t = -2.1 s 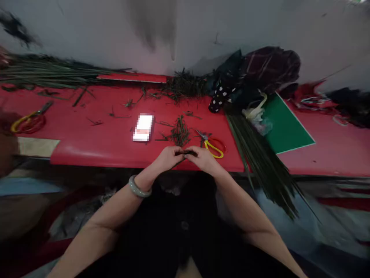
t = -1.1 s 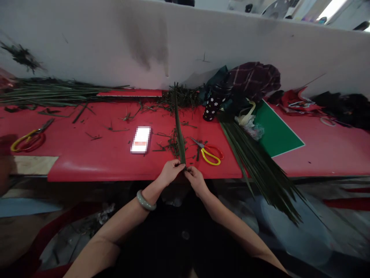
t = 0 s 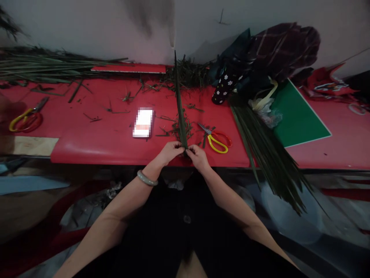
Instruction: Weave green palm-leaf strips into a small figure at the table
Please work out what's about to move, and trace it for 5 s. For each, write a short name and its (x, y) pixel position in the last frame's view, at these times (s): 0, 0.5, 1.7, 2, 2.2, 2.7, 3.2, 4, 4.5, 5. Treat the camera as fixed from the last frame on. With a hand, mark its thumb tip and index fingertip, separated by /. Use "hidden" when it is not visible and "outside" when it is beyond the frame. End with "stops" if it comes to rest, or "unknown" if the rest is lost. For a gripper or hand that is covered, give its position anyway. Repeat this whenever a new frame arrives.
long green palm leaf: (180, 112) (178, 109) (168, 107) (166, 99) (142, 95) (193, 160) (193, 145) (189, 146) (184, 148) (183, 147)
left hand: (185, 149)/(185, 149) (184, 150)/(185, 149) (184, 149)/(185, 148) (183, 151)/(183, 151) (184, 154)/(184, 155) (191, 166)/(191, 160) (189, 145)/(191, 143) (186, 148)/(185, 149) (181, 146)/(181, 146) (180, 146)/(180, 146)
right hand: (186, 151)/(187, 152) (185, 152)/(186, 153) (187, 151)/(187, 151) (186, 152)/(186, 152) (188, 153)/(187, 154) (197, 158)/(193, 159) (194, 148)/(193, 140) (191, 144)/(189, 144) (186, 149)/(186, 151) (186, 149)/(184, 150)

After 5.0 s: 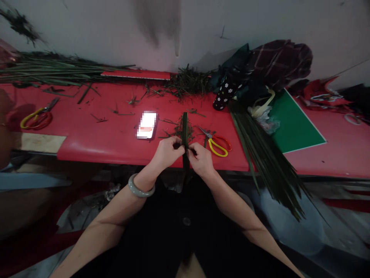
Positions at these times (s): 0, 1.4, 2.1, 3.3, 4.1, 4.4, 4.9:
left hand: (182, 147)/(183, 147) (183, 147)/(184, 147) (180, 143)/(180, 143) (170, 128)/(169, 123) (185, 137)/(178, 145) (186, 138)/(178, 147) (188, 139)/(180, 148)

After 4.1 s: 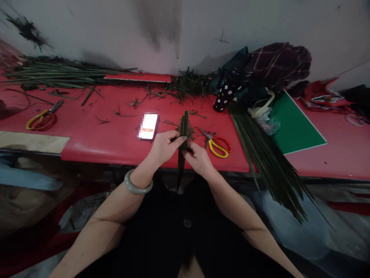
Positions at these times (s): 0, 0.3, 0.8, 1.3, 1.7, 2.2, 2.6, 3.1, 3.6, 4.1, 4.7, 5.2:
long green palm leaf: (183, 147) (184, 147) (184, 148) (182, 144) (177, 135) (186, 124) (192, 122) (201, 124) (198, 127) (207, 121) (219, 124) (204, 126)
left hand: (185, 138)/(178, 145) (186, 139)/(179, 147) (188, 139)/(181, 148) (183, 131)/(177, 140) (176, 119)/(171, 129) (187, 139)/(184, 138) (184, 151)/(183, 154) (189, 154)/(189, 155) (187, 153)/(187, 156) (185, 151)/(185, 156) (184, 151)/(182, 155) (184, 156)/(184, 161)
right hand: (184, 152)/(181, 148) (184, 154)/(181, 150) (185, 156)/(180, 150) (182, 158)/(179, 154) (182, 165)/(179, 162) (186, 153)/(186, 154) (188, 150)/(188, 151) (194, 147)/(194, 148) (191, 149)/(191, 150) (189, 151)/(187, 152) (190, 151)/(189, 150) (191, 147)/(192, 148)

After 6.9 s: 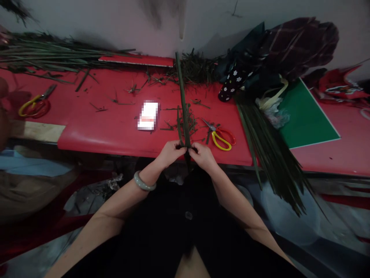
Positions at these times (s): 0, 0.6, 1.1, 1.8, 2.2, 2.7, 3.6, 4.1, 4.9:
long green palm leaf: (184, 112) (185, 114) (175, 115) (180, 122) (180, 127) (181, 129) (191, 135) (200, 139) (216, 130)
left hand: (187, 149)/(190, 146) (189, 149)/(191, 147) (188, 145)/(188, 143) (187, 139)/(186, 137) (186, 133)/(186, 131) (185, 127)/(184, 124) (187, 105)/(185, 103) (187, 88)/(185, 84) (207, 152)/(205, 146)
right hand: (190, 150)/(190, 152) (191, 151)/(191, 151) (190, 151)/(190, 152) (194, 154)/(194, 155) (198, 161)/(198, 161) (200, 167)/(199, 168) (203, 172)/(202, 174) (210, 172)/(210, 175) (217, 129)/(215, 128)

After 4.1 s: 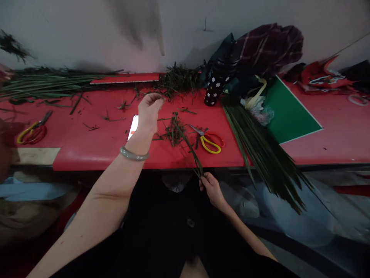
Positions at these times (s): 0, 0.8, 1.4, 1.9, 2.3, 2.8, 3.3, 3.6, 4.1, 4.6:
long green palm leaf: (188, 145) (166, 139) (163, 149) (159, 151) (162, 153) (162, 153) (162, 153) (162, 153) (161, 152) (159, 151)
left hand: (163, 101)/(160, 98) (188, 159)/(187, 153) (178, 157)/(179, 160) (176, 156)/(175, 155) (179, 158)/(178, 157) (179, 159)/(179, 158) (180, 160)/(179, 160) (180, 161)/(179, 161) (179, 160)/(180, 156) (179, 157)/(179, 160)
right hand: (201, 177)/(201, 180) (192, 136)/(191, 135) (179, 153)/(180, 156) (179, 150)/(182, 154) (181, 148)/(182, 152) (182, 150)/(183, 152) (183, 147)/(184, 149) (182, 150)/(183, 147) (180, 151)/(180, 148) (178, 153)/(178, 151)

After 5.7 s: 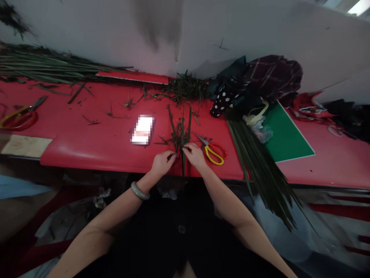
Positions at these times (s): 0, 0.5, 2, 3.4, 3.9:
long green palm leaf: (183, 143) (191, 138) stops
short palm-leaf strip: (197, 120) (197, 120) (188, 147) (182, 155) (185, 156)
left hand: (176, 156)/(177, 155) (175, 155)/(176, 156) (186, 159)/(187, 157) (185, 163)/(185, 165) (185, 166)/(184, 166)
right hand: (183, 148)/(182, 148) (198, 125)/(198, 123) (188, 162)/(188, 162) (187, 165)/(185, 165) (187, 166)/(185, 168)

